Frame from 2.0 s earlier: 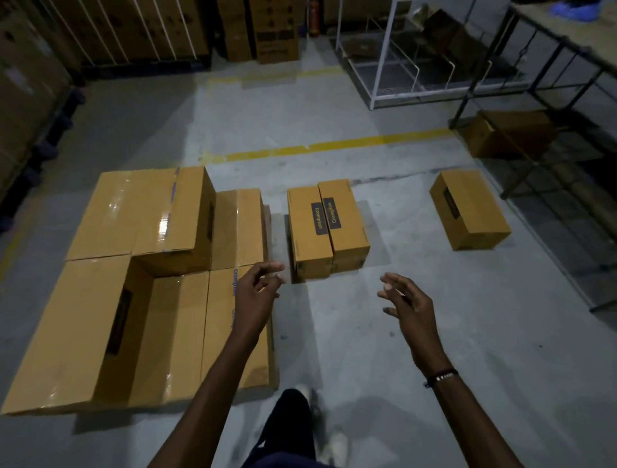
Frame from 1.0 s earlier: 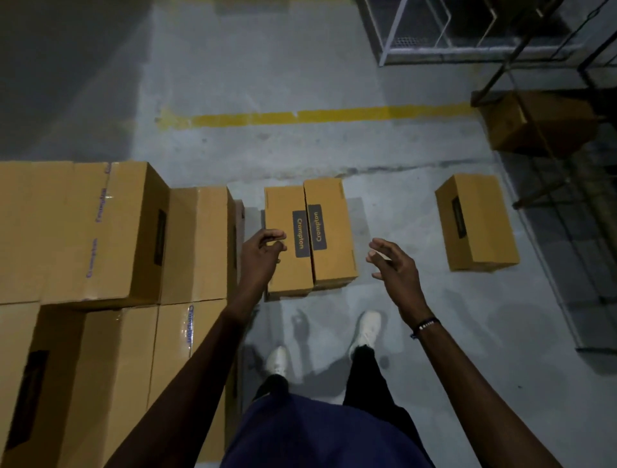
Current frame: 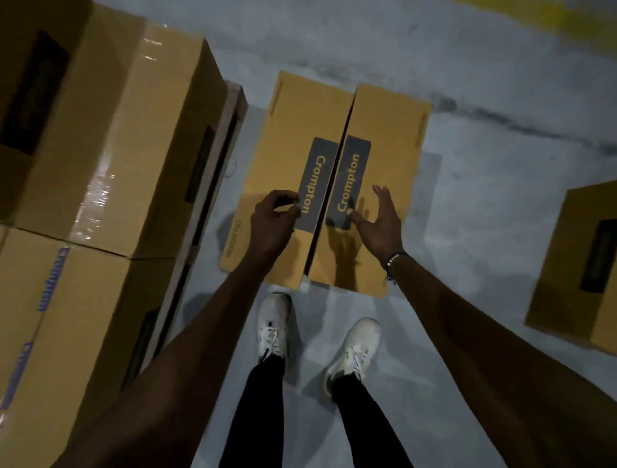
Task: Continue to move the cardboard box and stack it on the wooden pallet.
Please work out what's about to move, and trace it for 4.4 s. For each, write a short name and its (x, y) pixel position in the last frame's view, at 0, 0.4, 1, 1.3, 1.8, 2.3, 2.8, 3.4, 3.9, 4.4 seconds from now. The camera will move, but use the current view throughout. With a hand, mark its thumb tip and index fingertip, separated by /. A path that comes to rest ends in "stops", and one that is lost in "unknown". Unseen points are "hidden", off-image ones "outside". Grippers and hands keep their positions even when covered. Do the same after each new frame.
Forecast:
Crompton cardboard box: (371, 188) (375, 191) (382, 193) (394, 198) (412, 208) (422, 209) (527, 119) outside hidden hidden
left hand: (295, 206)/(298, 198) (303, 205)/(292, 192) (315, 208)/(306, 196) (342, 210)/(330, 200) (387, 210)/(363, 198) (407, 215)/(387, 192) outside unknown
right hand: (350, 211)/(374, 187) (327, 202)/(360, 182) (341, 207)/(372, 185) (385, 216)/(416, 193) (442, 221)/(464, 208) (470, 221)/(486, 206) outside unknown

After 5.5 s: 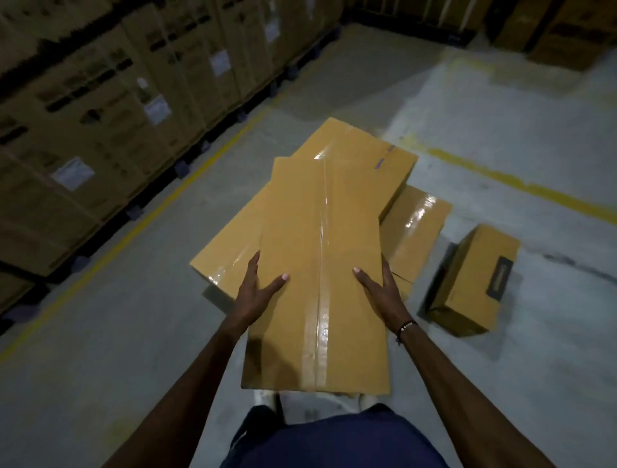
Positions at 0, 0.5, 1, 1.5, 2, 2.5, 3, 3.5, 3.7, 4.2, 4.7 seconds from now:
Crompton cardboard box: (321, 273) (321, 283) (320, 291) (318, 290) (316, 287) (315, 286) (316, 281) (316, 276) (317, 276) (319, 273) (319, 271)
left hand: (287, 274)/(258, 250) (269, 266)/(259, 236) (271, 271)/(266, 244) (278, 268)/(276, 246) (278, 270)/(276, 251) (277, 270)/(274, 251) (262, 287)/(266, 269) (242, 318)/(249, 283) (244, 316)/(249, 282) (246, 313)/(250, 283) (244, 311)/(251, 283)
right hand: (355, 268)/(373, 251) (329, 281)/(365, 276) (322, 291)/(352, 290) (313, 282)/(338, 283) (315, 285)/(333, 282) (313, 282)/(334, 283) (301, 307)/(321, 304) (292, 323)/(314, 322) (294, 322)/(315, 321) stops

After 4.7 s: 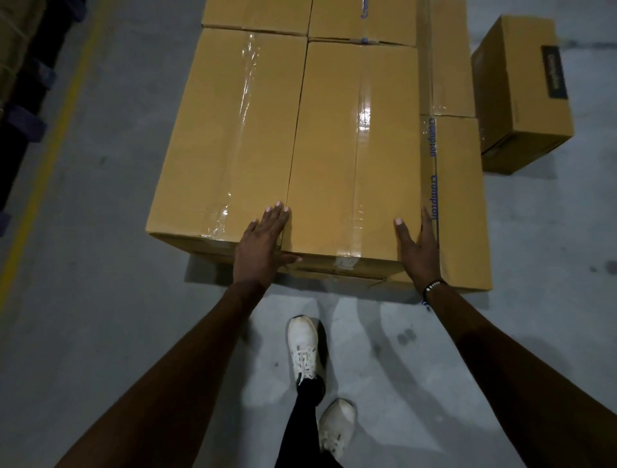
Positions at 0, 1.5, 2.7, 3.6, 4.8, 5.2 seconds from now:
Crompton cardboard box: (357, 152) (332, 155) stops
Crompton cardboard box: (523, 91) (523, 91) (523, 91) (523, 91) (548, 88) (552, 98)

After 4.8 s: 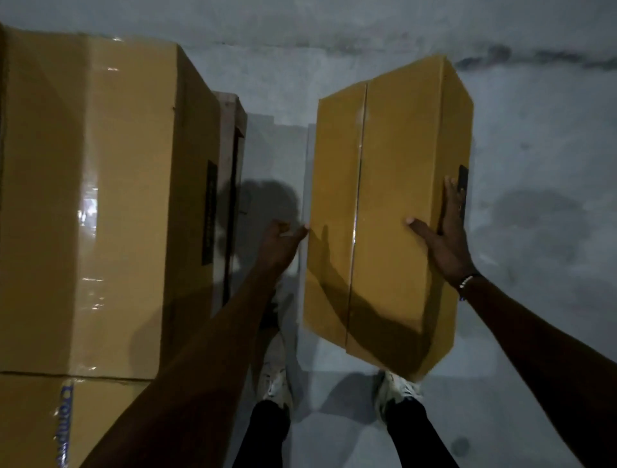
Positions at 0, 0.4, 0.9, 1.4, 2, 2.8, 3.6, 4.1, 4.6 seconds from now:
Crompton cardboard box: (386, 217) (398, 216) (413, 203) (377, 141) (139, 256) (151, 255) (161, 248) (159, 223) (161, 174)
left hand: (314, 221)/(295, 239) (372, 222)/(341, 208) (378, 217)/(333, 180) unknown
right hand: (406, 216)/(447, 176) (441, 222)/(478, 187) (501, 216)/(541, 158) unknown

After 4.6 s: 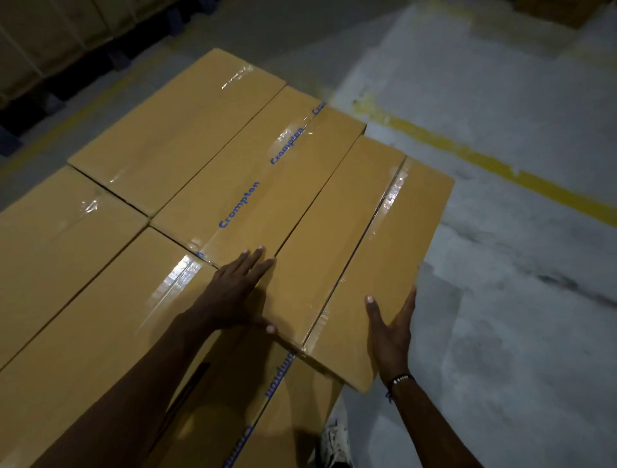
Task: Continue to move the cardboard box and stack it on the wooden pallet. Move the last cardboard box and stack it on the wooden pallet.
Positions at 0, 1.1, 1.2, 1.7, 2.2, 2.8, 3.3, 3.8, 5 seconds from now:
Crompton cardboard box: (355, 253) (367, 233) (367, 233) (344, 222) stops
left hand: (276, 327)/(271, 257) (266, 313)/(268, 258) (266, 311)/(267, 258) (265, 308)/(266, 261) (555, 346)/(552, 317) unknown
right hand: (369, 298)/(416, 285) (374, 286)/(418, 275) (374, 285)/(418, 274) (402, 280)/(440, 272) outside unknown

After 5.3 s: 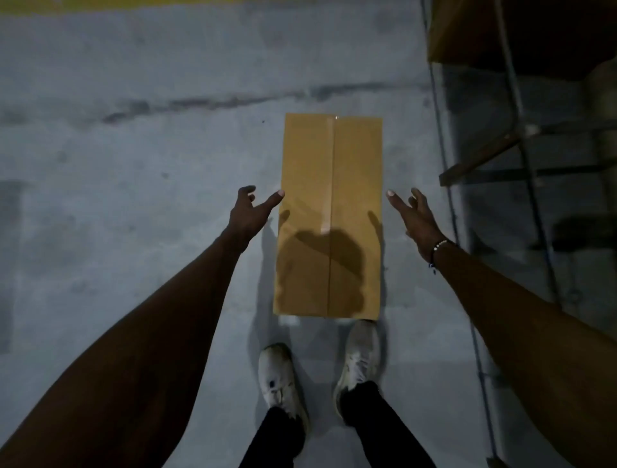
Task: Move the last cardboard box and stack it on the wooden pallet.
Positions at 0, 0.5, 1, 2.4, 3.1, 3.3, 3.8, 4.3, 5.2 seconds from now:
Crompton cardboard box: (330, 214) (330, 212) (341, 175) hidden hidden hidden hidden hidden hidden
left hand: (283, 190)/(256, 188) (302, 206)/(286, 203) (298, 159)/(276, 151) unknown
right hand: (388, 191)/(411, 187) (361, 217)/(370, 211) (393, 169)/(403, 162) unknown

